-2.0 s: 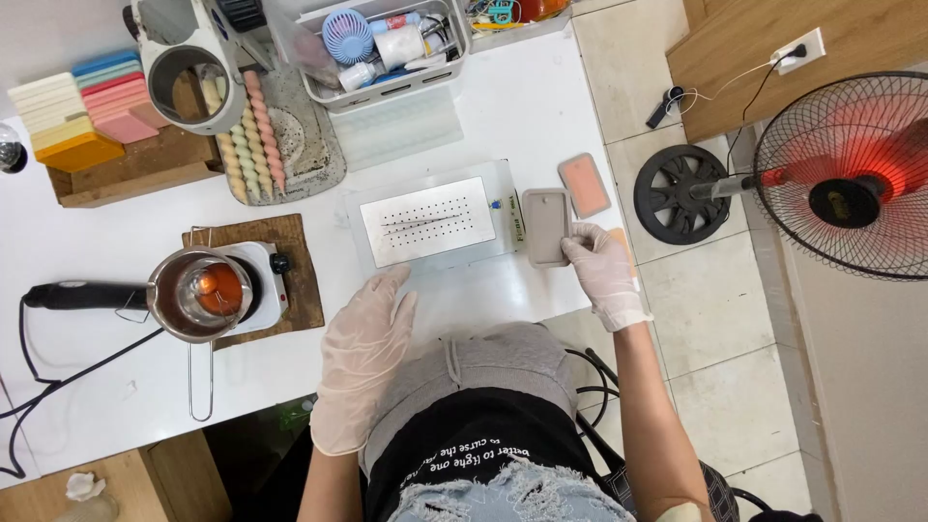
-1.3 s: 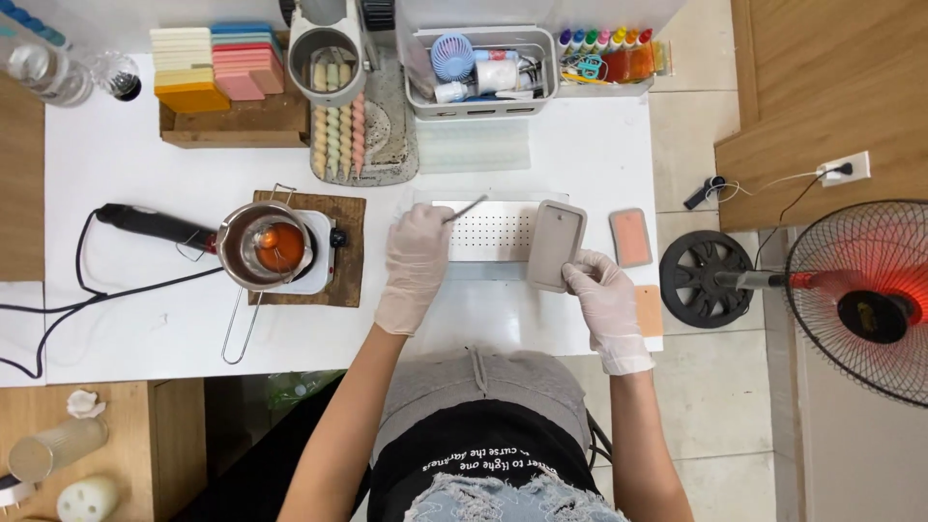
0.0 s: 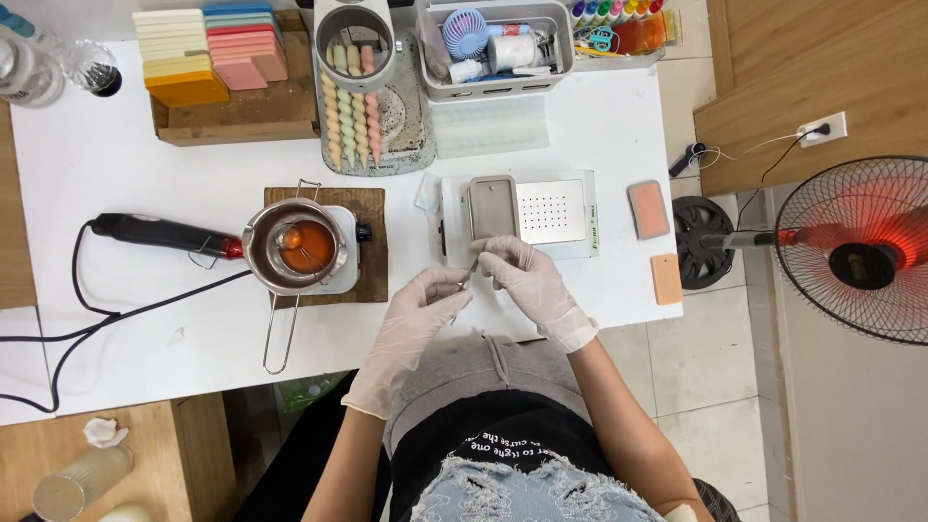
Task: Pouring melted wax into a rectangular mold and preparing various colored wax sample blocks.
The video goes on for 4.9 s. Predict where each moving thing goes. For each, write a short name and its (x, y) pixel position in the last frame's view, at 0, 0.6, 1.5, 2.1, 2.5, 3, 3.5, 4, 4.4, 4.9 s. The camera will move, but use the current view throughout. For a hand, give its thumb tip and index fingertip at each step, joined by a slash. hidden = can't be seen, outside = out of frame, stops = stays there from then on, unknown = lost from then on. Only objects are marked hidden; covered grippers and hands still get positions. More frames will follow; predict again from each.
metal tweezers: (471, 271) (641, 203) (593, 218) (610, 214) (625, 214) (607, 237) stops
steel melting pot with wire handle: (293, 248) (293, 248) (293, 248) (293, 248) (293, 248) (293, 248) (293, 248) (283, 228) (288, 237) (345, 234)
small metal ladle spoon: (291, 239) (291, 239) (291, 239) (291, 239) (291, 239) (291, 239) (291, 239) (291, 239) (293, 225) (341, 247)
left hand: (468, 295)/(467, 280) (528, 308)/(527, 301) (591, 294)/(574, 290) (605, 291)/(590, 292) (580, 290)/(565, 281) (313, 293)/(331, 279) (223, 293)/(247, 293) (246, 283)/(302, 298) (260, 290)/(298, 315) (324, 306)/(346, 337)
right hand: (484, 259)/(475, 244) (664, 222)/(659, 222) (609, 237)/(611, 239) (612, 233)/(618, 237) (630, 230)/(638, 235) (637, 201)/(637, 195) (310, 279)/(342, 292) (301, 256)/(317, 275) (301, 213)/(307, 200) (339, 216)/(329, 203)

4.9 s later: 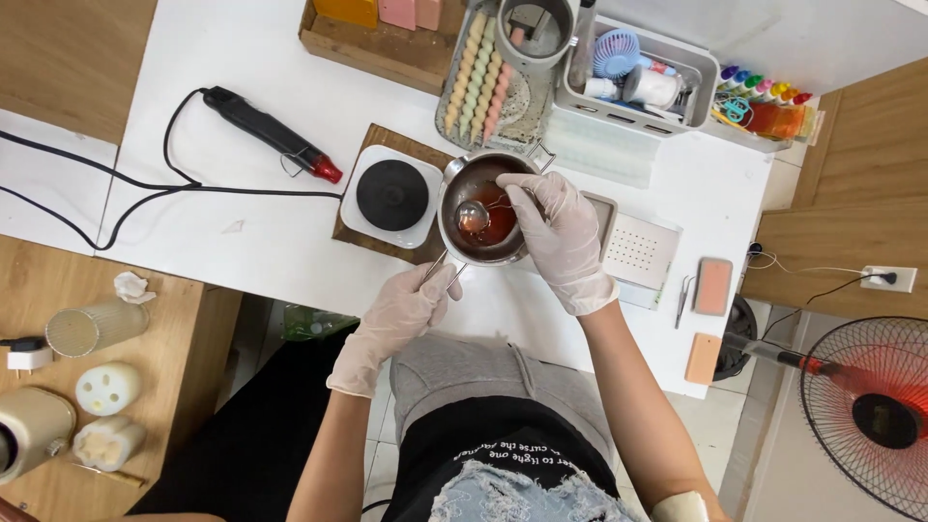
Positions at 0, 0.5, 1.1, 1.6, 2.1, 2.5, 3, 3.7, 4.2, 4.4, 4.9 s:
steel melting pot with wire handle: (490, 209) (550, 227) (554, 222) (563, 222) (560, 221) (551, 211) (547, 194) (548, 195) (551, 198) (555, 201) (562, 207)
small metal ladle spoon: (473, 218) (567, 202) (568, 214) (554, 225) (562, 225) (566, 229) (574, 241) (585, 231) (586, 227) (574, 206) (556, 213)
left hand: (452, 267)/(454, 302) (527, 307)/(522, 319) (536, 304)/(528, 306) (542, 302)/(534, 307) (541, 298)/(532, 301) (534, 287)/(525, 288) (530, 270)/(521, 270) (532, 271)/(523, 270) (534, 275)/(525, 273) (537, 279)/(526, 276) (543, 283)/(532, 283)
right hand: (513, 195)/(508, 179) (634, 222)/(635, 210) (620, 223)/(626, 214) (627, 210)/(620, 206) (643, 207)/(629, 206) (651, 211)/(634, 210) (654, 226)/(639, 225) (637, 254)/(642, 245) (659, 243)/(657, 235) (644, 222)/(644, 215) (632, 209)/(624, 202)

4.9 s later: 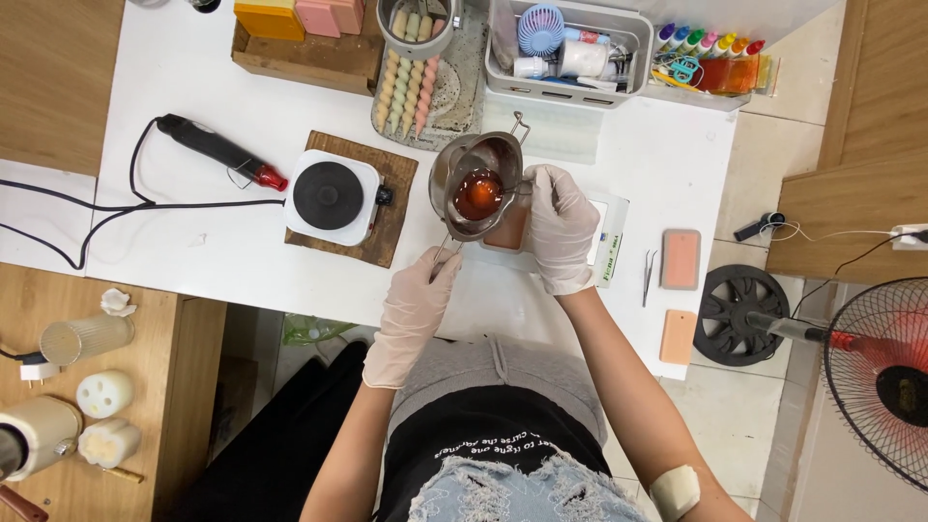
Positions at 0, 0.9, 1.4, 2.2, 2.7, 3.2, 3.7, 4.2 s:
small metal ladle spoon: (483, 193) (510, 225) (516, 219) (509, 187) (489, 189) (498, 196) (521, 217) (525, 229)
right hand: (537, 177)/(530, 170) (573, 213)/(561, 208) (558, 233)/(556, 227) (570, 196)/(565, 189) (538, 184)/(537, 180) (561, 186)/(548, 182) (584, 213)/(575, 206) (578, 231)/(574, 225)

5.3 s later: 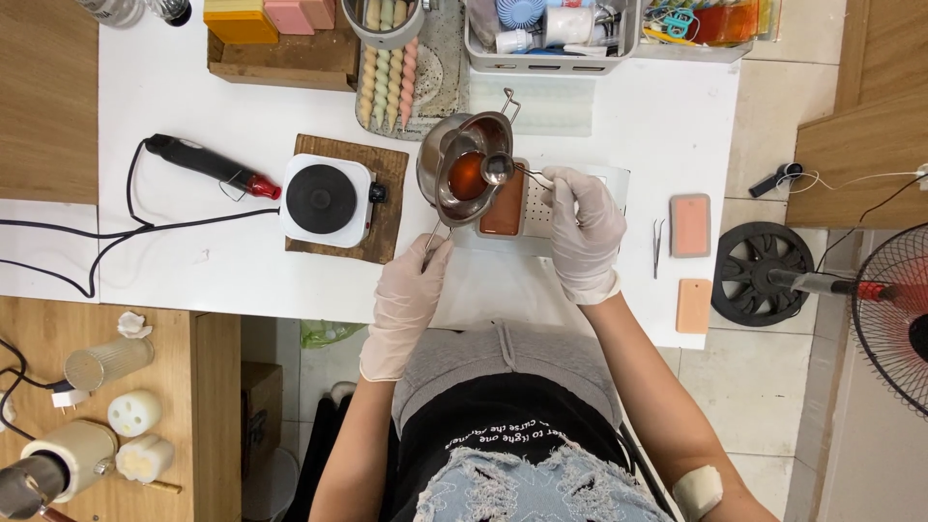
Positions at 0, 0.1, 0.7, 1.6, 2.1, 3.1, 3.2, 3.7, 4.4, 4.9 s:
small metal ladle spoon: (497, 170) (486, 158) (474, 176) (502, 200) (503, 196) (472, 181) (474, 183) (489, 187) (509, 199) (505, 200)
right hand: (559, 179)/(555, 172) (532, 172)/(528, 161) (532, 159)/(520, 155) (566, 187)/(556, 184) (551, 212)/(549, 205) (528, 161)/(518, 157) (531, 160)/(518, 159) (559, 166)/(545, 165) (560, 204)/(554, 198) (526, 235)/(523, 229)

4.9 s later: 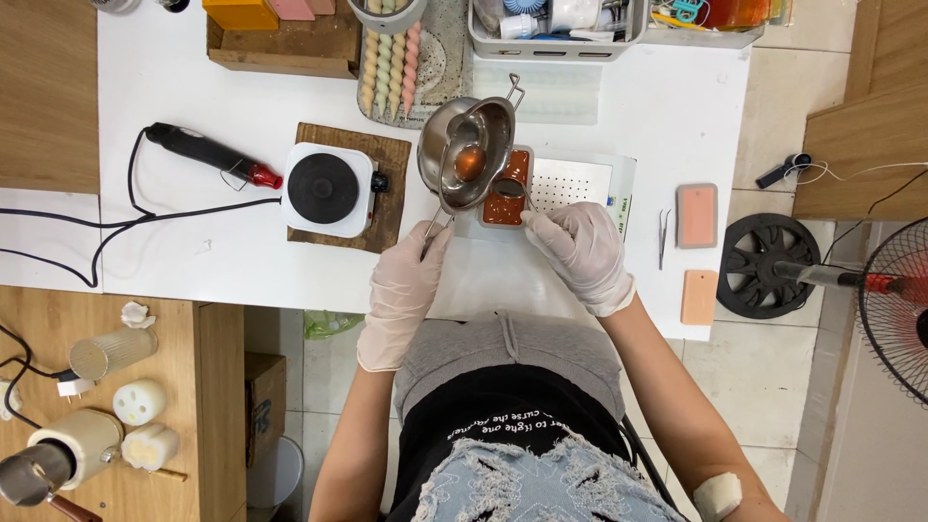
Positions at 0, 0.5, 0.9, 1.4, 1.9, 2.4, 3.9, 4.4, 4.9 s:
steel melting pot with wire handle: (465, 152) (471, 154) (476, 154) (474, 151) (466, 149) (474, 150) (495, 167) (488, 166) (481, 162)
small metal ladle spoon: (509, 188) (482, 143) (472, 168) (495, 175) (507, 185) (507, 187) (521, 180) (525, 180) (512, 168)
right hand: (530, 224)/(527, 217) (528, 158)/(521, 148) (531, 150)/(524, 143) (568, 155)/(553, 155) (561, 196)/(556, 189) (541, 215)/(542, 206) (539, 198)/(529, 177) (537, 209)/(534, 185) (545, 202)/(541, 176)

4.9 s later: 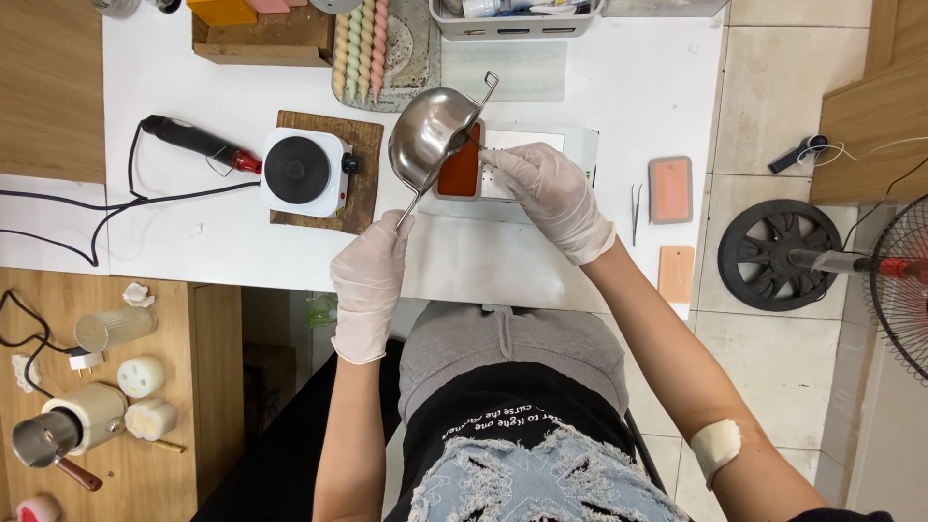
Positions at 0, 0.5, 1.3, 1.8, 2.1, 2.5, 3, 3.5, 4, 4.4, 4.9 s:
steel melting pot with wire handle: (434, 138) (435, 134) (436, 138) (423, 128) (427, 130) (436, 136) (446, 133) (447, 130) (438, 125) (425, 121) (423, 121)
small metal ladle spoon: (460, 141) (468, 145) (459, 140) (464, 148) (462, 146) (457, 124) (475, 136) (485, 132) (466, 130) (473, 136) (470, 141)
right hand: (497, 176)/(487, 147) (484, 172)/(460, 149) (505, 189)/(493, 170) (507, 195)/(494, 173) (508, 197)/(489, 177) (509, 179)/(478, 163) (508, 169)/(491, 145) (493, 164)/(479, 137) (505, 174)/(489, 147) (519, 185)/(512, 158) (517, 189)/(505, 166)

